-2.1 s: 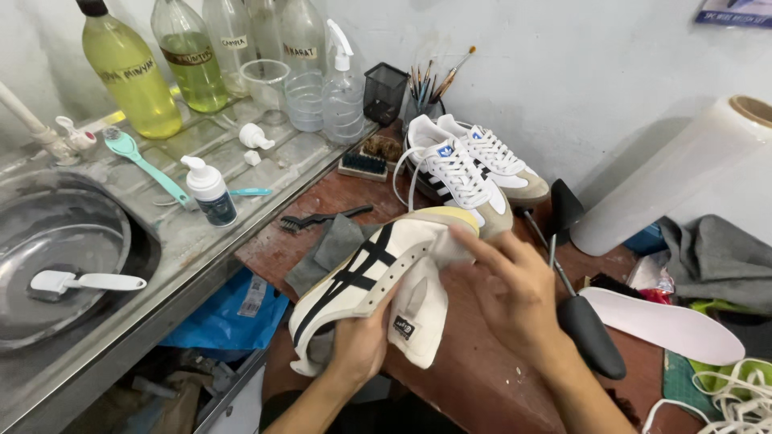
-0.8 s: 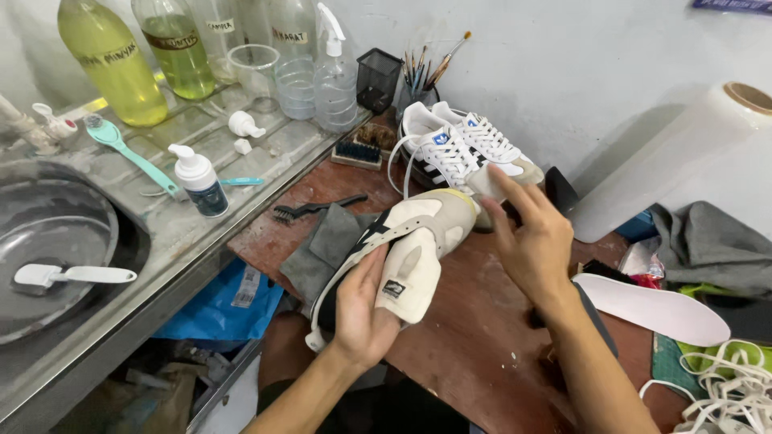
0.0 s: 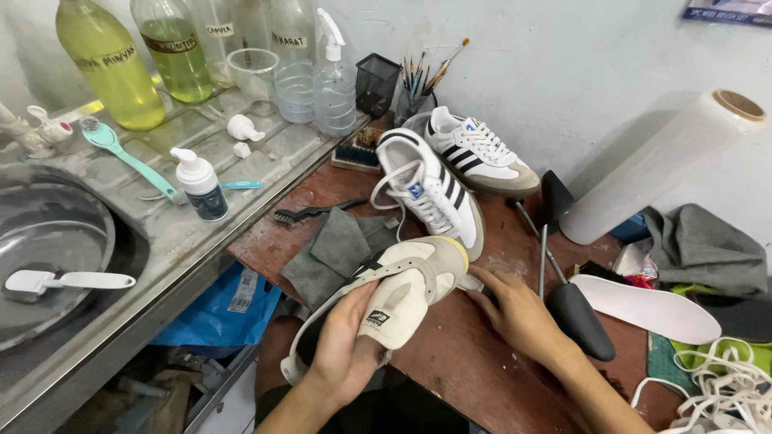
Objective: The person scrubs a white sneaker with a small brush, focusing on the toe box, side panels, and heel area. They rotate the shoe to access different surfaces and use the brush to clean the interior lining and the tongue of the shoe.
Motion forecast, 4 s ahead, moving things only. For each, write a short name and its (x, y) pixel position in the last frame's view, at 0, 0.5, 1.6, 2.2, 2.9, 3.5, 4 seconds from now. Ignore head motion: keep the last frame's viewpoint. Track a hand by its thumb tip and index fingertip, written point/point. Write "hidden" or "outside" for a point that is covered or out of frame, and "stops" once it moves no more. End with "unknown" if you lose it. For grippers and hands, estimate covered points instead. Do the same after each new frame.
cream sneaker with black crossed stripes: (376, 299) (383, 310) (390, 327) (397, 333) (396, 332) (395, 330) (393, 326)
small white-headed brush with black handle: (475, 286) (490, 278) stops
wooden block brush with dark bristles: (576, 359) (576, 359) (517, 314) (511, 353) stops
white laced Adidas sneaker: (431, 193) (431, 193) (431, 193) (418, 176) (428, 147) stops
left hand: (374, 290)/(398, 275) (389, 302)/(415, 295) (399, 317)/(421, 317) (419, 334)/(436, 332) (420, 336)/(437, 330) (422, 335)/(439, 331) (420, 331)/(435, 342)
right hand: (471, 301)/(468, 274) (551, 284)/(571, 284) (523, 327)/(524, 293) (471, 210)/(458, 219) (484, 186)/(470, 191) (461, 190)/(454, 189) (476, 244)/(475, 229)

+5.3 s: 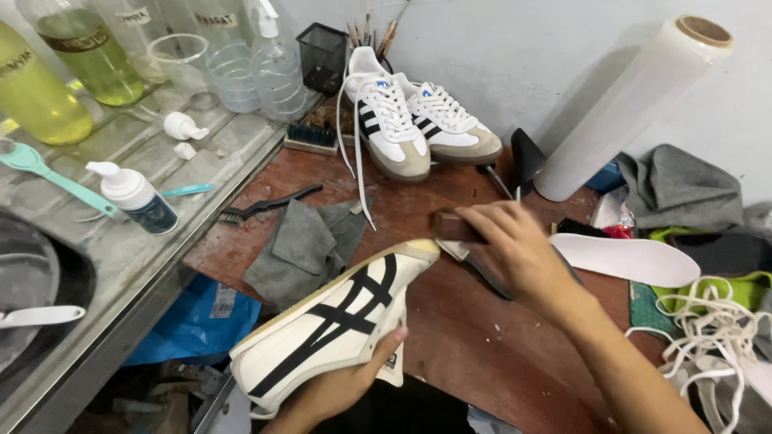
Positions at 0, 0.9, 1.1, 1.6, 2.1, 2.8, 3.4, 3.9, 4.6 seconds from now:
cream sneaker with black crossed stripes: (332, 325) (341, 292) (336, 286) (343, 284) (343, 288) (340, 290) (340, 286) (342, 282) (332, 283)
small white-headed brush with black handle: (470, 260) (470, 260) (470, 260) (457, 245) (434, 246) (413, 239) (411, 249) (418, 234) (395, 268)
wooden block brush with dark bristles: (464, 228) (419, 302) (455, 264) (443, 309) stops
left hand: (409, 345)/(387, 295) (366, 297)/(380, 277) (355, 297)/(371, 283) (388, 316)/(389, 282) (397, 317)/(390, 266) (396, 318)/(392, 263) (397, 314)/(396, 265) (396, 307)/(389, 254) (386, 305)/(380, 254)
right hand: (466, 254)/(463, 216) (437, 319)/(431, 270) (472, 281)/(469, 241) (458, 265)/(471, 250) (432, 280)/(422, 230) (414, 260)/(396, 240) (412, 277)/(390, 247) (411, 257)/(398, 230) (395, 278)/(375, 250)

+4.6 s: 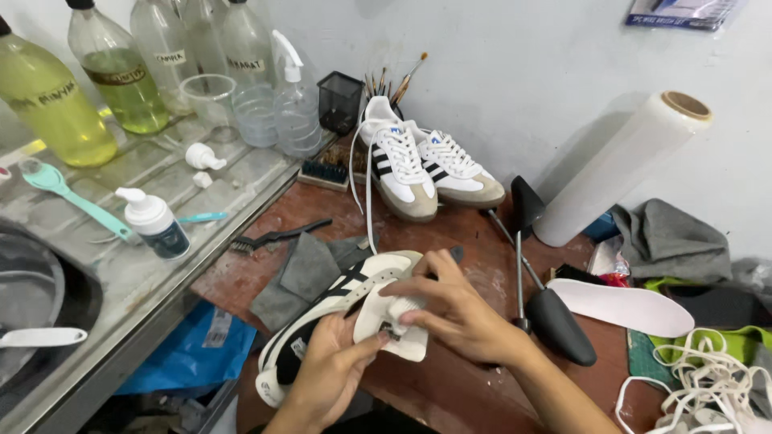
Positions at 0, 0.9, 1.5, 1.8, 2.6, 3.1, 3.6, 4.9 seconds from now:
small white-headed brush with black handle: (413, 304) (399, 297) (479, 264) (481, 276) stops
wooden block brush with dark bristles: (467, 345) (467, 345) (467, 345) (467, 345) (403, 325) (463, 322) (466, 308) (466, 308)
left hand: (393, 339)/(389, 289) (393, 326)/(388, 278) (389, 326)/(386, 279) (393, 328)/(392, 284) (385, 330)/(384, 283) (373, 331)/(372, 283) (374, 328)/(379, 286) (346, 309)/(344, 286)
right hand: (405, 313)/(386, 285) (397, 314)/(380, 294) (477, 269)/(481, 257) (474, 325)/(478, 296) (430, 335)/(410, 306) (462, 326)/(449, 308) (395, 366)/(376, 315) (417, 294)/(411, 275)

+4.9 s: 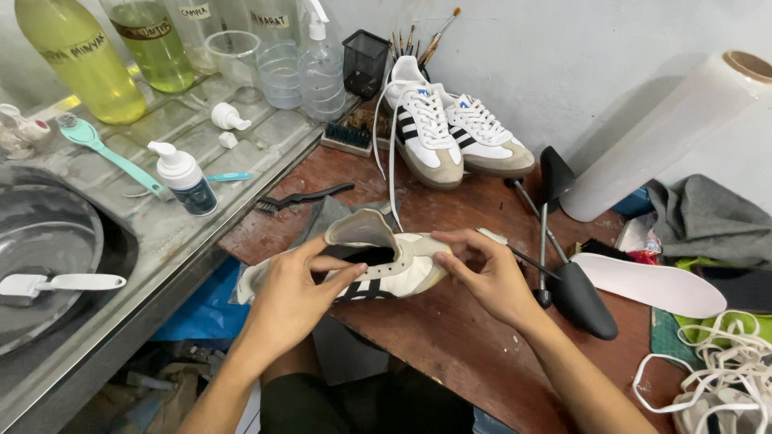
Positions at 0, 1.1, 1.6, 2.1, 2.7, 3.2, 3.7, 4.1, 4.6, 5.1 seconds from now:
cream sneaker with black crossed stripes: (356, 268) (349, 267) (356, 282) (361, 305) (365, 277) (393, 282) (402, 291) (396, 291) (397, 299) (400, 293)
small white-headed brush with black handle: (513, 250) (513, 250) (513, 250) (513, 250) (499, 241) (514, 206) (398, 198) (333, 252) (336, 283) (335, 266)
left hand: (366, 275)/(364, 253) (278, 281)/(273, 251) (323, 284)/(313, 263) (316, 314)/(332, 293) (292, 259)/(301, 245) (332, 266)/(329, 254) (331, 288)/(330, 272) (322, 291)/(331, 280) stops
right hand: (437, 263)/(431, 245) (418, 296)/(420, 257) (398, 319)/(404, 263) (405, 309)/(400, 304) (506, 252)/(510, 244) (514, 224)/(518, 199) (405, 227)/(389, 198) (320, 271)/(344, 253) (326, 300)/(352, 279) (326, 284)/(350, 270)

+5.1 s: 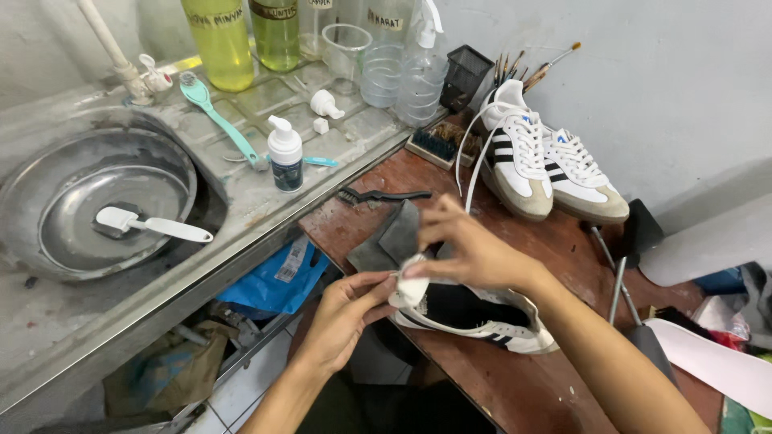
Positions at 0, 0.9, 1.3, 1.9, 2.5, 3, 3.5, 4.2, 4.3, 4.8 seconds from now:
small white-headed brush with black handle: (419, 272) (413, 278) (435, 238) (432, 240) (423, 251) (433, 234) (433, 243) (412, 282) (419, 258) (413, 276)
right hand: (410, 288)/(429, 279) (402, 287)/(431, 277) (419, 250)/(452, 244) (414, 253)/(446, 245) (411, 265)/(418, 259) (417, 246)/(436, 227) (420, 256)/(444, 256) (401, 288)/(420, 285) (410, 263)/(420, 266) (401, 283)/(416, 281)

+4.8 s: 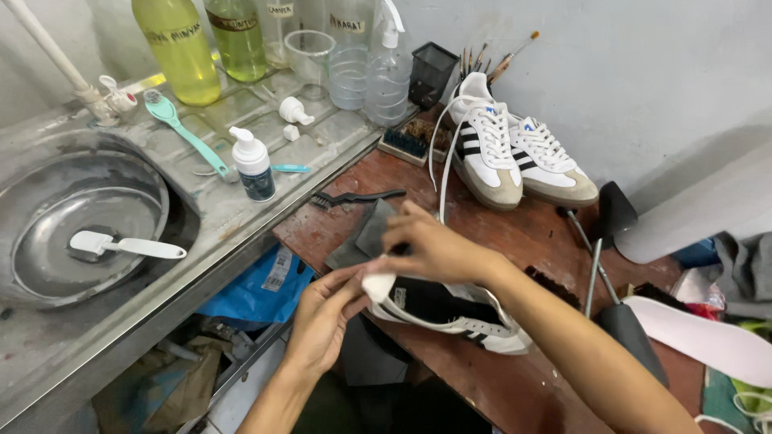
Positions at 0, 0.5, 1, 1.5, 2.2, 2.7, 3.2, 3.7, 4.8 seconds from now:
small white-headed brush with black handle: (386, 275) (391, 265) (401, 241) (409, 227) (379, 271) (385, 277) (407, 247) (401, 226) (413, 235)
right hand: (373, 283)/(391, 280) (380, 267)/(403, 271) (389, 253)/(411, 249) (395, 236)/(423, 232) (362, 279)/(387, 274) (374, 287)/(392, 281) (392, 258)/(420, 255) (386, 233)/(411, 222) (397, 244)/(424, 236)

